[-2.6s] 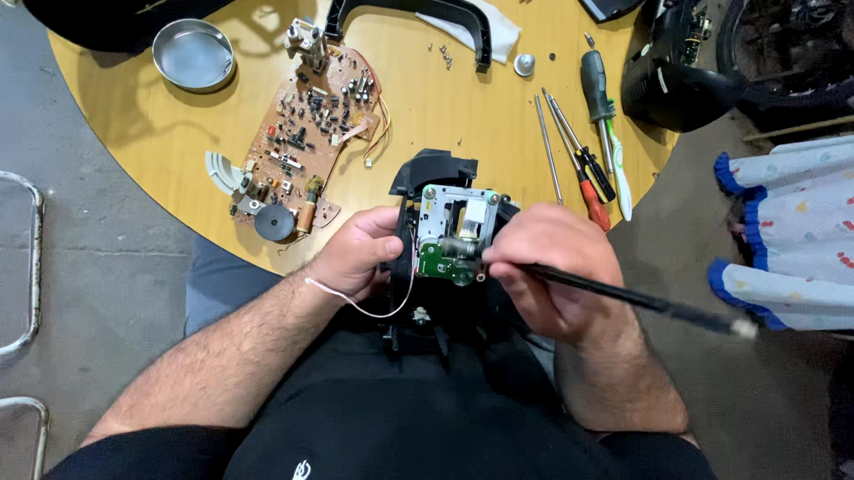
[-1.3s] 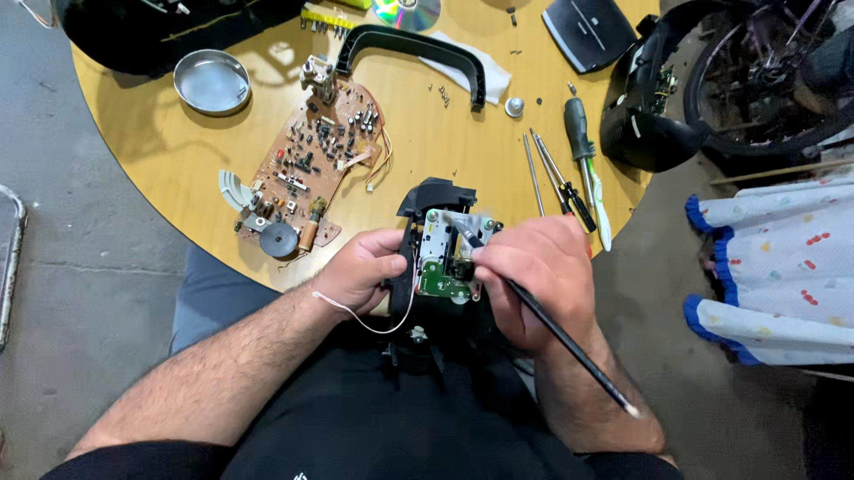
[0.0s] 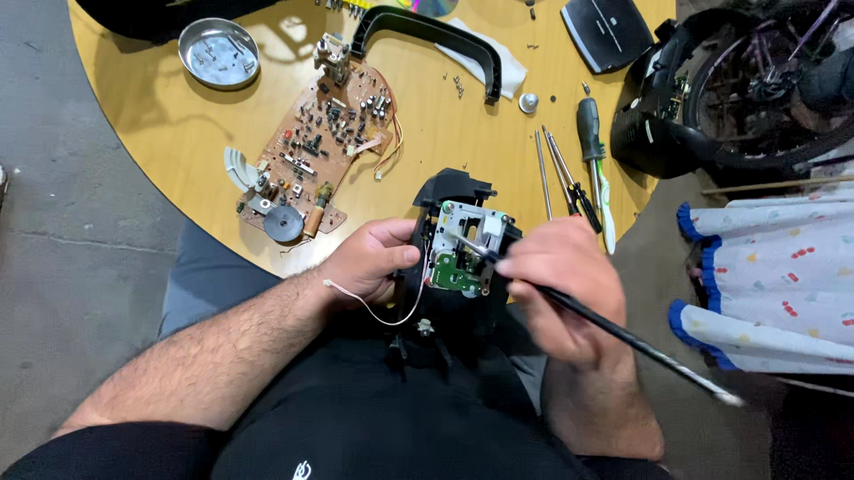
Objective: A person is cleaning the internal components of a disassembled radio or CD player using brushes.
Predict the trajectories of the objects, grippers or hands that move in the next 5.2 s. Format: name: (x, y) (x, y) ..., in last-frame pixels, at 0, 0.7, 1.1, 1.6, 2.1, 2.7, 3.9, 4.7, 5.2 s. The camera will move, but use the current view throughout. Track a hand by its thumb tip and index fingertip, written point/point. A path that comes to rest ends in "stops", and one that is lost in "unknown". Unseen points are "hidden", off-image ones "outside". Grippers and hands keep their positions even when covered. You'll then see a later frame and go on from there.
black-handled paintbrush: (587, 315) (566, 254) (542, 265) (508, 279) (514, 272) (557, 251) (524, 310) (687, 370) (627, 365)
CD drive mechanism in black plastic housing: (456, 264) (455, 266) (453, 265) (453, 267) (465, 269) (476, 272) (470, 281) (482, 290) (474, 282)
left hand: (426, 257)/(443, 233) (422, 265)/(439, 238) (418, 264)/(435, 239) (418, 266)/(436, 239) (425, 257)/(444, 231) (437, 267)/(459, 234) (467, 315)/(455, 240) (484, 326)/(462, 250) (477, 321)/(453, 245)
right hand: (511, 290)/(494, 274) (500, 247)/(549, 227) (486, 272)/(516, 249) (471, 278)/(485, 272) (469, 296)/(493, 274) (499, 263)/(541, 247) (490, 320)/(500, 323) (614, 362)/(605, 331) (581, 317)/(562, 292)

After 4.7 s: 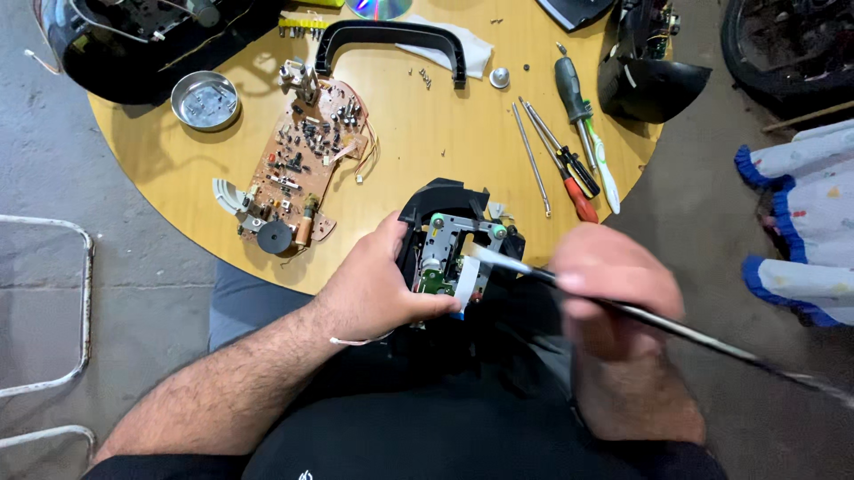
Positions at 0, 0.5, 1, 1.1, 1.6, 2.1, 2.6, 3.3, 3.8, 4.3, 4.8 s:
black-handled paintbrush: (640, 315) (560, 317) (563, 311) (547, 311) (547, 307) (652, 302) (660, 339) (576, 351) (620, 349) (488, 309) (514, 295)
CD drive mechanism in black plastic housing: (450, 269) (442, 263) (444, 262) (441, 261) (441, 263) (441, 263) (442, 276) (444, 275) (441, 270) (438, 264) (434, 256)
left hand: (454, 303)/(427, 235) (447, 300)/(421, 232) (443, 298)/(418, 233) (443, 295)/(417, 230) (442, 296)/(415, 233) (439, 298)/(414, 230) (446, 313)/(424, 219) (447, 313)/(425, 219) (442, 308)/(419, 218) (428, 266)/(422, 219) (415, 245)/(421, 219)
right hand: (561, 317)/(558, 288) (506, 275)/(492, 255) (499, 276)/(489, 261) (487, 279)/(476, 263) (481, 276)/(470, 260) (582, 275)/(567, 259) (627, 339)/(615, 313) (512, 314)/(504, 300) (610, 374)/(589, 337) (465, 320)/(468, 316) (473, 281)/(490, 283)

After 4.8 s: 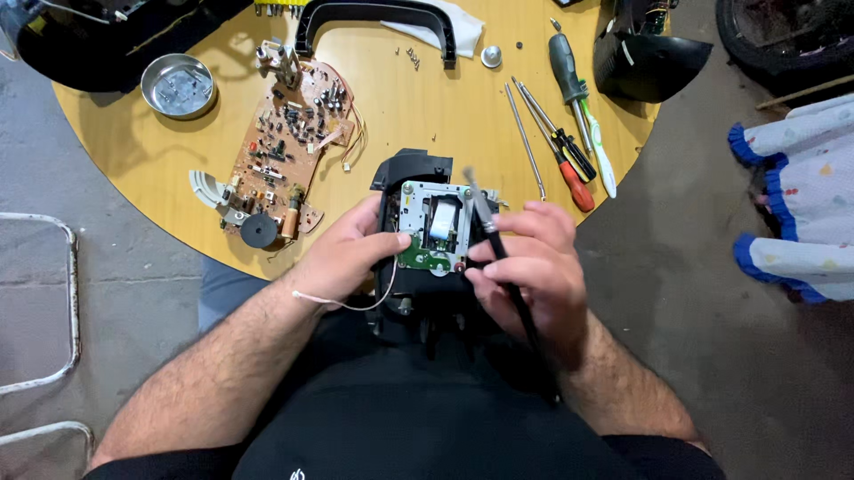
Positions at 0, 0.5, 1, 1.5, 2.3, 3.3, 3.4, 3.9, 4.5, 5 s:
black-handled paintbrush: (511, 287) (471, 283) (450, 281) (460, 279) (558, 231) (549, 270) (579, 261) (564, 261) (558, 281) (509, 233)
left hand: (407, 235)/(413, 207) (401, 241)/(411, 215) (397, 246)/(411, 211) (384, 260)/(410, 218) (379, 257)/(403, 209) (375, 251)/(402, 199) (377, 254)/(404, 203) (376, 252)/(402, 202) (378, 254)/(402, 203) (373, 248)/(400, 198)
right hand: (469, 273)/(486, 275) (439, 276)/(441, 276) (434, 293)/(426, 289) (435, 280)/(439, 277) (469, 226)/(467, 222) (465, 252)/(457, 246) (484, 246)/(479, 248) (476, 248)/(473, 249) (481, 267)/(470, 256) (477, 247)/(473, 234)

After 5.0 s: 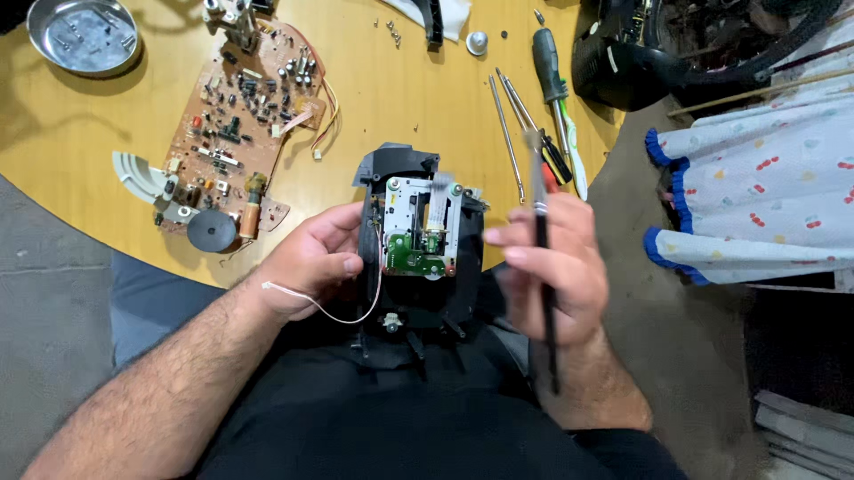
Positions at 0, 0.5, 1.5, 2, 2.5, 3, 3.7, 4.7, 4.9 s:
black-handled paintbrush: (544, 260) (488, 212) (496, 225) (497, 226) (496, 227) (496, 224) (496, 222) (495, 207) (495, 206)
right hand: (508, 272)/(502, 258) (434, 229)/(453, 199) (438, 224)/(469, 202) (437, 223)/(470, 202) (439, 219)/(470, 205) (440, 214)/(471, 205) (443, 210)/(475, 201) (441, 195)/(473, 192) (442, 195)/(474, 191)

